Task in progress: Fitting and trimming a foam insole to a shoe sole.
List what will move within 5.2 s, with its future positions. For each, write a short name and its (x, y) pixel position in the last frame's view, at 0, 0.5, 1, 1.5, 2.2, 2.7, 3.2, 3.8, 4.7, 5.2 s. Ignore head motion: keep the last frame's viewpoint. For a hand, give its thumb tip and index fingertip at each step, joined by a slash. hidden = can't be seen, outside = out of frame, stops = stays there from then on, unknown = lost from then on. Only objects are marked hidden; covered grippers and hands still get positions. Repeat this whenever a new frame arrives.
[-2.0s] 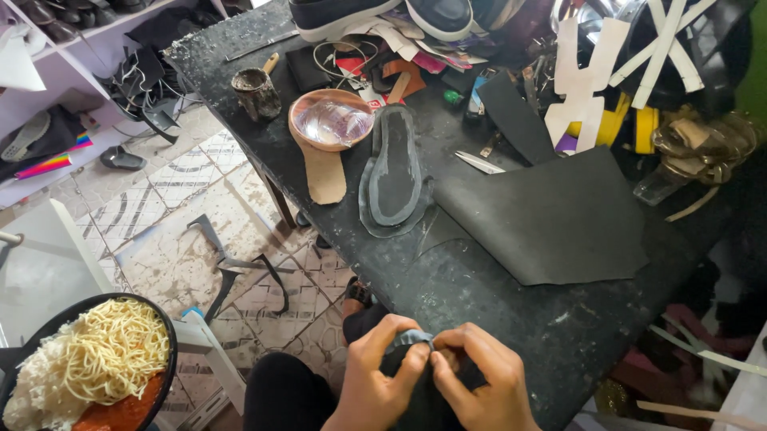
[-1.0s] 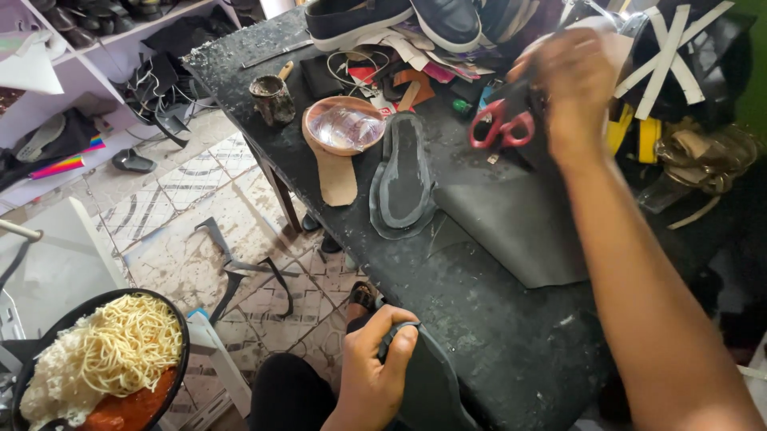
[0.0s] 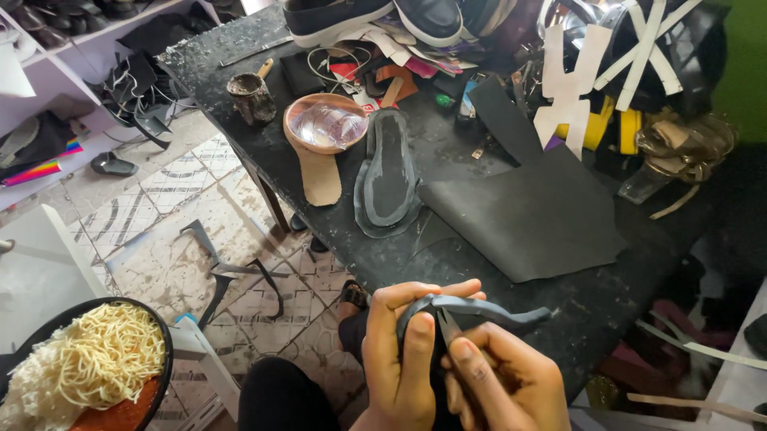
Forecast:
smooth grey covered insole: (461, 335) (464, 328) (457, 332) (456, 315) (461, 320) (455, 315) (435, 345) (443, 356) (435, 365) (437, 364)
red-handled scissors: (455, 341) (455, 337) (452, 335) (449, 333) (451, 336) (457, 339) (517, 308) (510, 300) (515, 307) (498, 317)
left hand: (417, 313)/(432, 290) (425, 315)/(440, 290) (420, 316)/(423, 296) (415, 310)/(420, 288) (431, 329)/(425, 302) (424, 317)/(416, 295) (424, 305)/(418, 283) (439, 317)/(436, 293) (429, 319)/(431, 300) (436, 325)/(433, 312)
right hand: (464, 347)/(453, 362) (463, 347)/(449, 369) (512, 335)/(495, 345) (454, 342)/(448, 362) (457, 346)/(454, 355) (465, 341)/(462, 369) (450, 319)/(444, 283) (451, 293)/(467, 285) (440, 329)/(452, 314) (463, 310)/(459, 318)

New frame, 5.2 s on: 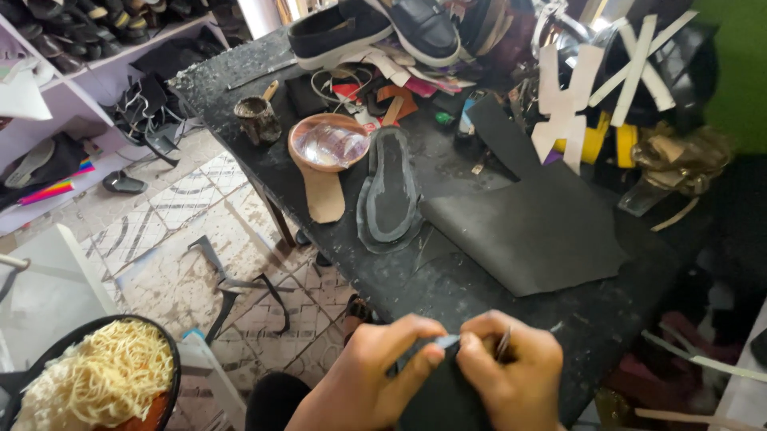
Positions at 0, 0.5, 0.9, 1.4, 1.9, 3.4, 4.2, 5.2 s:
smooth grey covered insole: (443, 393) (432, 393) (444, 388) (454, 399) (452, 401) (430, 404) (445, 394) (444, 412)
red-handled scissors: (503, 344) (570, 259) (496, 231) stops
left hand: (441, 354)/(438, 340) (419, 318)/(422, 315) (425, 318)/(428, 313) (452, 355)/(446, 333) (453, 361)/(441, 353) (439, 352)/(433, 354) (441, 342)/(433, 337) (439, 361)/(442, 348)
right hand: (468, 336)/(464, 344) (486, 238)/(509, 243) (460, 281)/(461, 266) (466, 349)/(466, 337) (462, 348)/(466, 350) (451, 418)/(454, 402) (459, 348)/(454, 331) (443, 364)/(452, 350)

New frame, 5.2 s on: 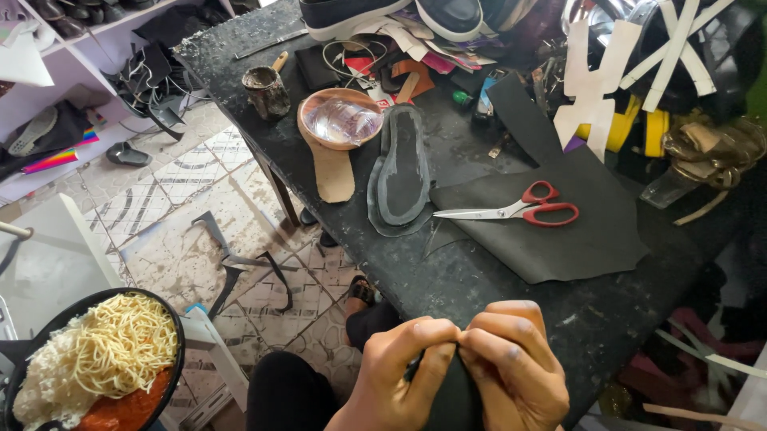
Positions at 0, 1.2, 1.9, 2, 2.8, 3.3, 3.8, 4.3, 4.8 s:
smooth grey covered insole: (453, 397) (442, 404) (462, 398) (463, 398) (453, 390) (447, 389) (436, 373) (434, 366) (426, 363)
left hand: (450, 346)/(453, 333) (451, 343)/(454, 340) (442, 357)/(454, 329) (440, 351)/(449, 322) (440, 338)/(408, 313) (435, 327)/(413, 310) (414, 298)/(427, 297) (413, 306)/(423, 315) (404, 287)/(416, 304)
right hand: (454, 349)/(464, 336) (456, 379)/(450, 363) (479, 328)/(464, 345) (487, 328)/(465, 350) (474, 346)/(462, 340) (458, 332)/(449, 331) (465, 325)/(438, 316) (445, 334)/(445, 328) (453, 333)/(433, 333)

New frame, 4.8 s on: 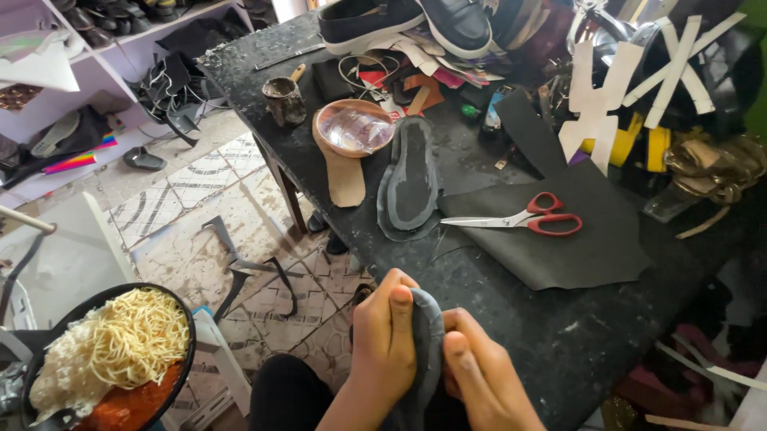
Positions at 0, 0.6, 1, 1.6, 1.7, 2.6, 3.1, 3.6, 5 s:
smooth grey covered insole: (425, 365) (400, 360) (421, 336) (427, 341) (432, 339) (429, 337) (424, 314) (397, 272) (389, 249)
left hand: (406, 288)/(417, 307) (359, 264)/(405, 290) (331, 244)/(390, 224) (389, 236)/(391, 249) (397, 236)/(400, 251) (396, 242)/(395, 244) (381, 232)/(403, 243) (343, 207)/(364, 222) (357, 247)/(412, 246)
right hand: (452, 337)/(432, 337) (441, 337)/(430, 331) (442, 346)/(426, 333) (438, 342)/(429, 328) (445, 338)/(431, 328) (436, 343)/(438, 343) (475, 295)/(431, 307) (434, 351)/(425, 355) (447, 343)/(421, 352)

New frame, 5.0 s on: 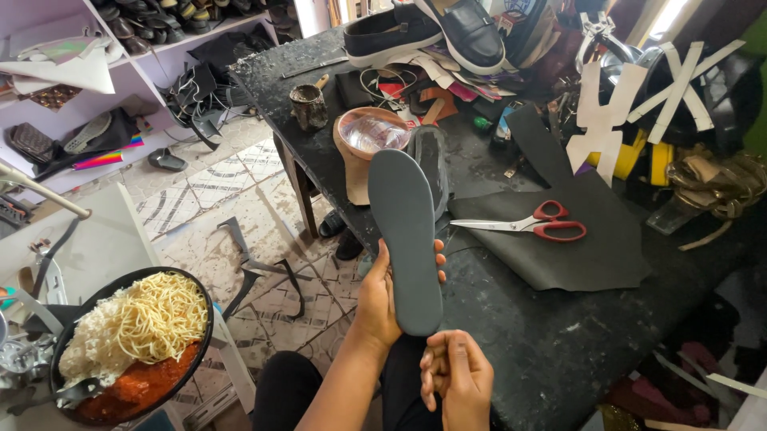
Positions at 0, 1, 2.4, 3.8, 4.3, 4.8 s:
smooth grey covered insole: (409, 242) (523, 218) (529, 228) stops
dark insole with glued, unfolded edges: (431, 177) (431, 177) (436, 176) (439, 333) (450, 316) (504, 346)
left hand: (380, 238)/(430, 239) (345, 267)/(369, 263) (410, 199)/(406, 199) (380, 261)/(378, 244) (401, 286)/(370, 258) (493, 324)/(491, 303)
right hand: (458, 334)/(432, 341) (532, 288)/(521, 294) (581, 327)/(559, 333) (484, 346)/(479, 330) (483, 331)/(482, 317) (524, 346)/(520, 330)

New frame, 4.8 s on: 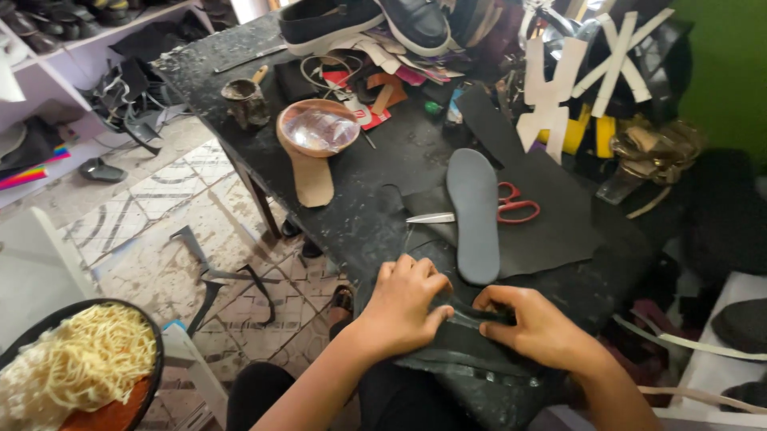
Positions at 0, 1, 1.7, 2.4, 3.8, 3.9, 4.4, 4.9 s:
dark insole with glued, unfolded edges: (455, 341) (449, 340) (447, 342) (461, 349) (467, 353) (466, 353) (455, 346) (455, 342)
left hand: (449, 315)/(445, 293) (451, 320)/(453, 311) (437, 331)/(455, 324) (433, 344)/(449, 334) (484, 368)/(488, 334) (484, 367)/(487, 336) (490, 366)/(500, 337) (507, 372)/(505, 336)
right hand: (480, 332)/(476, 316) (468, 324)/(463, 312) (463, 347)/(462, 334) (556, 302)/(551, 294) (510, 363)/(493, 341) (506, 368)/(494, 345) (516, 347)/(516, 330) (516, 343)/(521, 341)

